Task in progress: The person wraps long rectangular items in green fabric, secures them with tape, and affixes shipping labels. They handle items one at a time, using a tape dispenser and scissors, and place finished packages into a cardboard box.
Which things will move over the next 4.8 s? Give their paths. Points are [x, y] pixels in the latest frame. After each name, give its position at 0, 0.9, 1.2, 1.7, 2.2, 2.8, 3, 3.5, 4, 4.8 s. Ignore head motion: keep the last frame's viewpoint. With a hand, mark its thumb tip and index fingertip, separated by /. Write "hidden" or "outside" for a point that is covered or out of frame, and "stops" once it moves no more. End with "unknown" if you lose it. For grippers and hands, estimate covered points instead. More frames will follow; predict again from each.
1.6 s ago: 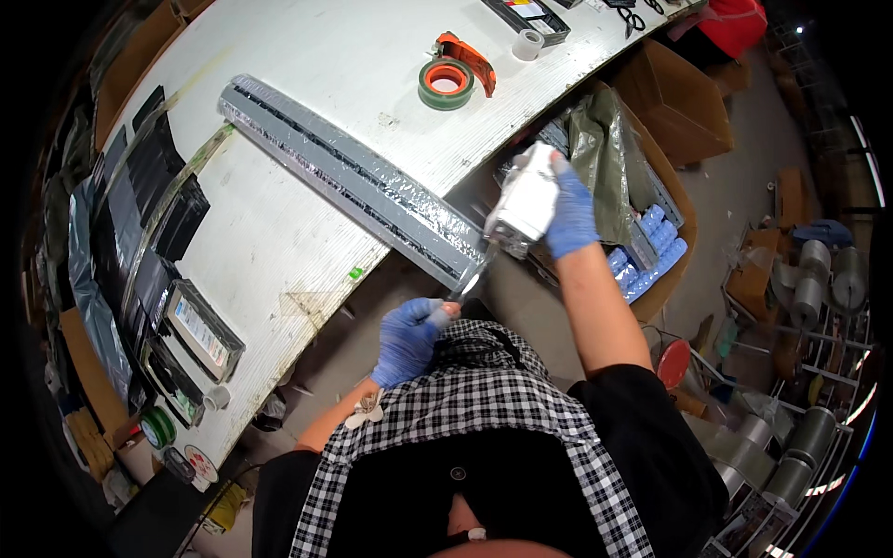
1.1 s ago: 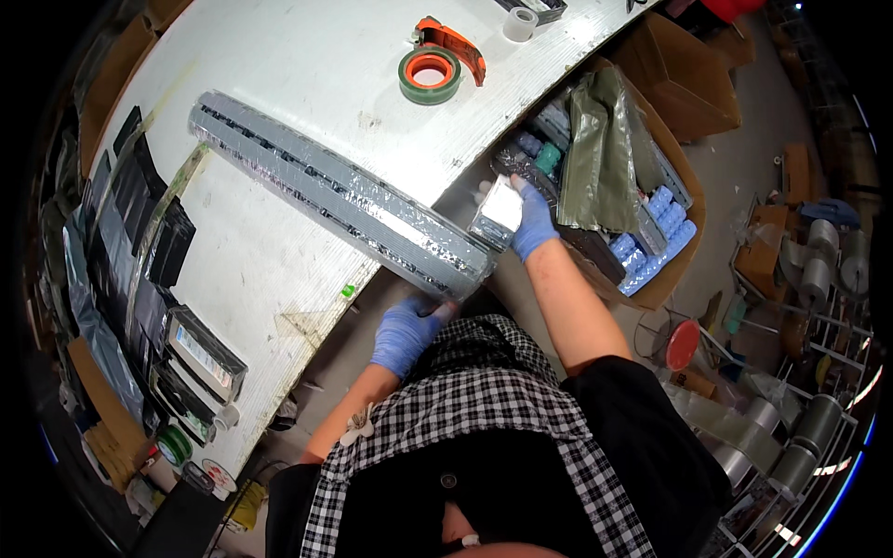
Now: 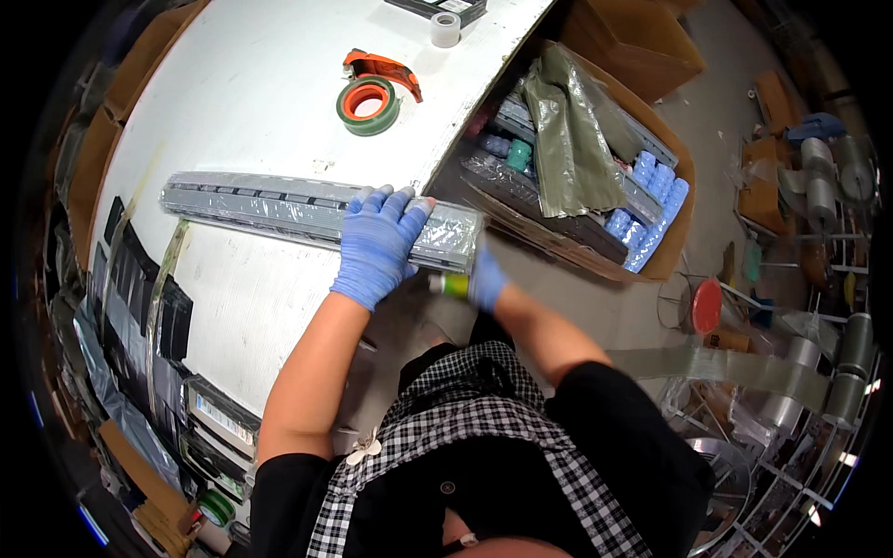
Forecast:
long gray plastic-wrapped bundle: [321, 213] [325, 210] [318, 220] [315, 216] [318, 212] [240, 208] [310, 200] [305, 212] [305, 212] [319, 187]
white tape dispenser with yellowish tape: [452, 285] [526, 109] [509, 122] [468, 45] [468, 45] [533, 79] [569, 142] [524, 225] [472, 192] [497, 171]
left hand: [411, 256]/[430, 197] [417, 249]/[434, 194] [455, 283]/[453, 222] [495, 277]/[493, 218] [401, 238]/[405, 188] [122, 145]/[124, 155] [323, 166]/[300, 143] [493, 287]/[491, 286] [434, 293]/[435, 295] [408, 238]/[435, 185]
right hand: [485, 223]/[441, 236] [490, 132]/[510, 99] [477, 150]/[496, 125] [478, 147]/[473, 141] [539, 133]/[523, 118] [528, 81]/[520, 75] [598, 97]/[566, 99] [553, 165]/[527, 161] [482, 150]/[468, 154] [528, 154]/[480, 158]

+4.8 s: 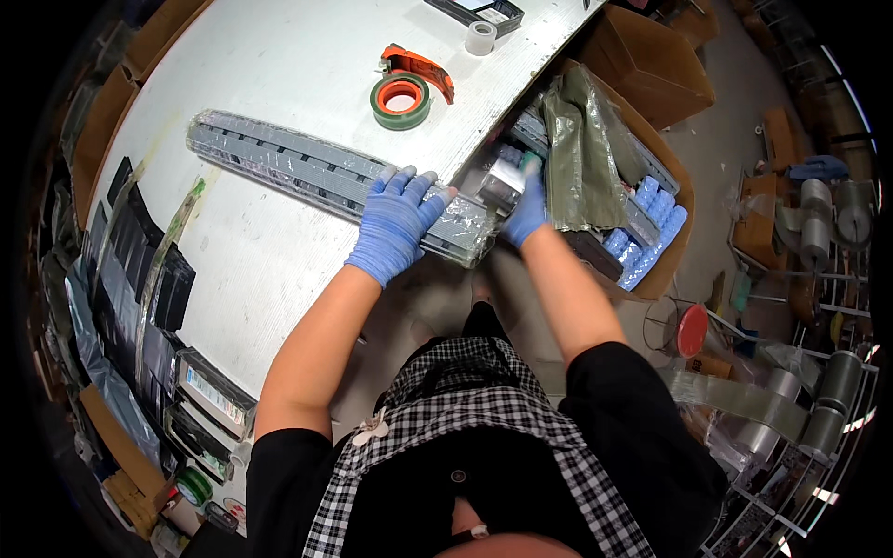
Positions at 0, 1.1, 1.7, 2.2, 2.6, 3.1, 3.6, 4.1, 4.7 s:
long gray plastic-wrapped bundle: [335, 181] [331, 181] [291, 195] [297, 202] [291, 190] [240, 222] [247, 207] [323, 138] [317, 144]
white tape dispenser with yellowish tape: [505, 181] [559, 74] [542, 7] stops
long olive-green woven bag: [582, 156] [582, 156] [582, 156] [582, 156] [582, 156] [582, 156] [595, 104] [629, 104] [582, 148]
left hand: [416, 238]/[447, 190] [486, 252]/[498, 234] [460, 272]/[472, 253] [397, 243]/[394, 239] [395, 261]/[385, 259] [299, 284]/[276, 300] [302, 224]/[256, 238] [392, 182]/[332, 184] [371, 196]/[322, 192]
right hand: [534, 168]/[489, 168] [543, 95]/[540, 79] [512, 46]/[517, 30] [421, 228]/[427, 258] [418, 261]/[412, 267] [539, 158]/[545, 148] [584, 153]/[586, 151] [631, 111]/[634, 117] [589, 185]/[597, 188]

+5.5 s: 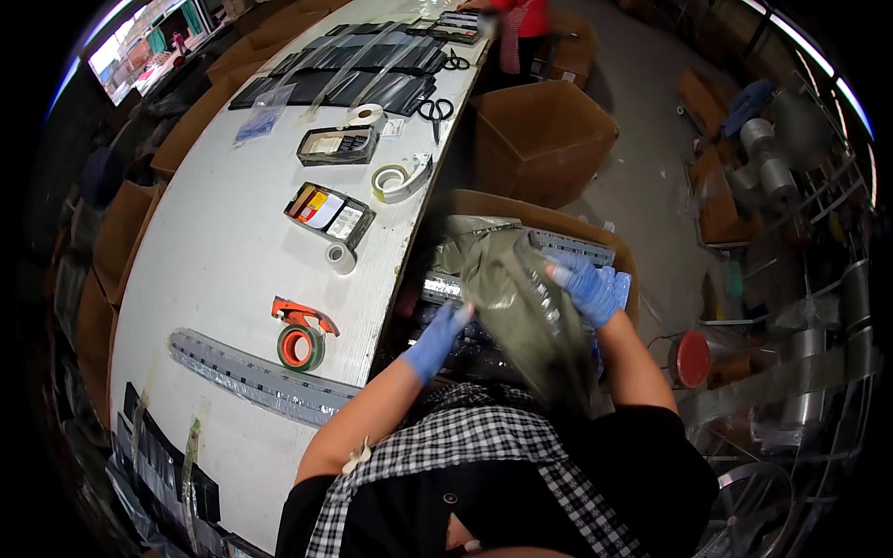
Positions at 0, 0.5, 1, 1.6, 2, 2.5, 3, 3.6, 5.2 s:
long gray plastic-wrapped bundle: [272, 384] [272, 384] [272, 384] [272, 384] [239, 396] [232, 376] [234, 366] [278, 423] [289, 439]
long olive-green woven bag: [523, 310] [525, 306] [499, 319] [197, 381] [178, 424] [129, 433] [173, 431] [200, 417] [197, 390]
crumpled olive-green woven sheet: [565, 363] [580, 352] [550, 323] [513, 326] stops
left hand: [466, 311]/[463, 299] [473, 279]/[457, 264] [421, 294]/[426, 295] [218, 469]/[222, 471] [204, 419]/[184, 422] [148, 406]/[141, 412] [324, 468]/[299, 437] [158, 395]/[168, 393] [131, 373]/[127, 375]
right hand: [551, 268]/[537, 260] [587, 297]/[582, 287] [575, 287]/[572, 285] [489, 288]/[488, 265] [242, 402]/[215, 393] [284, 479]/[269, 473] [260, 398]/[252, 339] [350, 468]/[329, 412] [332, 438]/[320, 419]

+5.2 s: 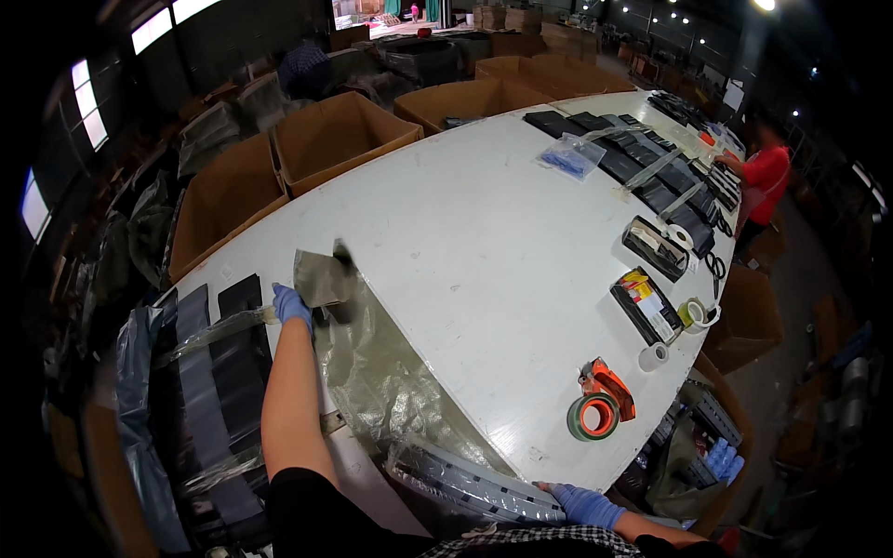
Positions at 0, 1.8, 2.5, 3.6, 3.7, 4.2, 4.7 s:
long gray plastic-wrapped bundle: [474, 485] [624, 544] [608, 549] [531, 556] hidden hidden hidden
long olive-green woven bag: [377, 370] [431, 421] [452, 447] [430, 438] [431, 444] [406, 411] [446, 318]
left hand: [264, 271]/[253, 268] [507, 510]/[497, 508] [520, 541]/[522, 538] [477, 555]/[474, 544] outside/[495, 557] outside [626, 294]/[622, 283]
right hand: [541, 506]/[530, 482] outside/[646, 541] outside/[620, 541] [542, 529]/[551, 518] [563, 541]/[566, 532] [552, 522]/[542, 512] [644, 332]/[644, 328]

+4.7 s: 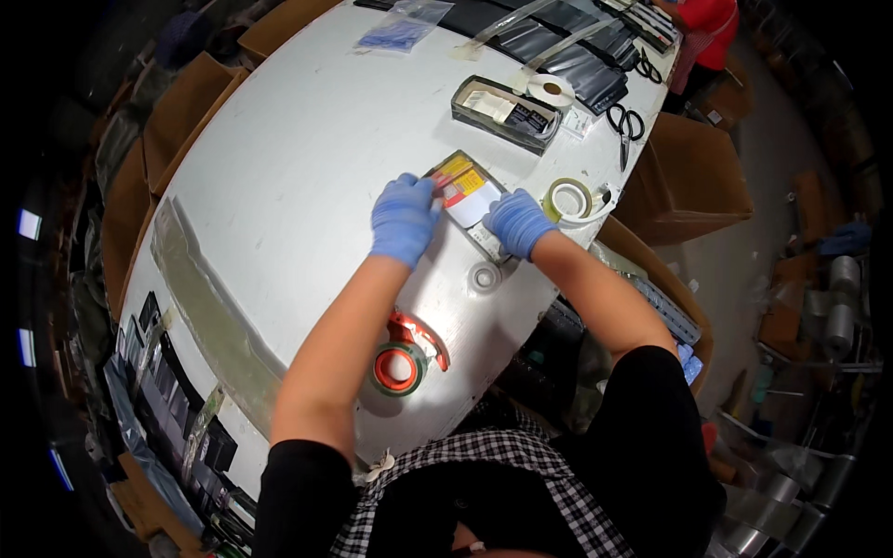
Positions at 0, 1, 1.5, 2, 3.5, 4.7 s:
long olive-green woven bag: [216, 328] [216, 328] [216, 328] [269, 396] [268, 378] [256, 380]
red printed card: [446, 181] [401, 180] [385, 404] [377, 480] hidden hidden
small white paper slip: hidden [499, 216] [385, 416] [392, 481] hidden hidden
left hand: [431, 206]/[428, 190] [396, 209]/[393, 212] [396, 434]/[399, 431] [352, 492]/[338, 483] [321, 476]/[318, 474] [313, 471]/[310, 471]
right hand: [500, 237]/[500, 231] [500, 219]/[505, 215] [397, 419]/[401, 392] [392, 488]/[393, 475] [390, 474]/[374, 465] [355, 433]/[348, 432]

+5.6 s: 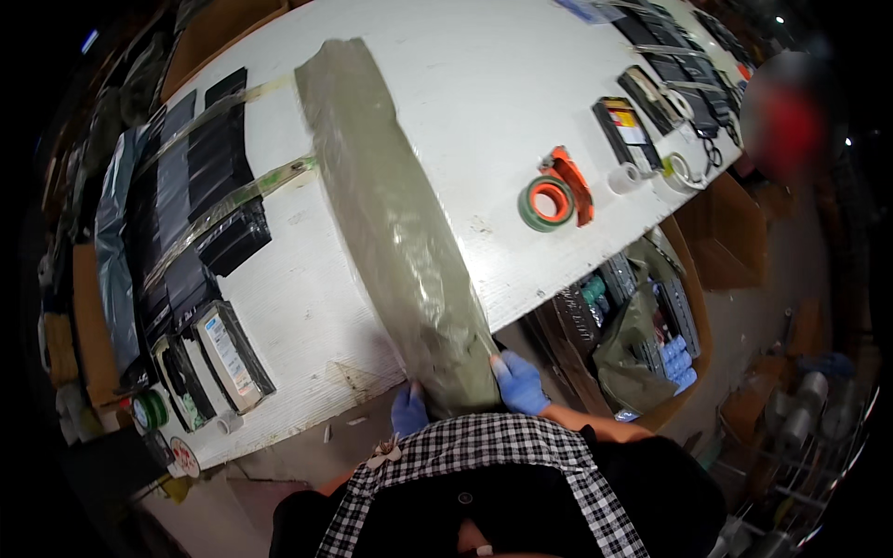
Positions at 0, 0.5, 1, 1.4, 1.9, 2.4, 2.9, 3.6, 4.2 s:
long olive-green woven bag: [398, 230] [416, 273] [425, 281] [422, 298] [417, 296] [416, 282] [426, 284] [441, 281] [435, 280]
orange tape dispenser with green tape: [555, 194] [555, 194] [555, 194] [566, 326] [504, 439] [520, 356] [498, 353] [455, 453] [502, 444]
left hand: [413, 380]/[413, 381] [434, 421]/[431, 422] [494, 432]/[499, 430] [486, 441]/[489, 425] [450, 435]/[461, 419] [447, 375]/[455, 366] [443, 375]/[495, 360] [486, 355]/[531, 316] [487, 354]/[525, 310]
right hand: [491, 355]/[494, 365] [506, 394]/[506, 402] [554, 211]/[590, 192] [582, 326]/[581, 283] [537, 422]/[512, 414] [515, 353]/[514, 340] [475, 375]/[470, 368] [429, 482]/[450, 444] [509, 456]/[489, 432]

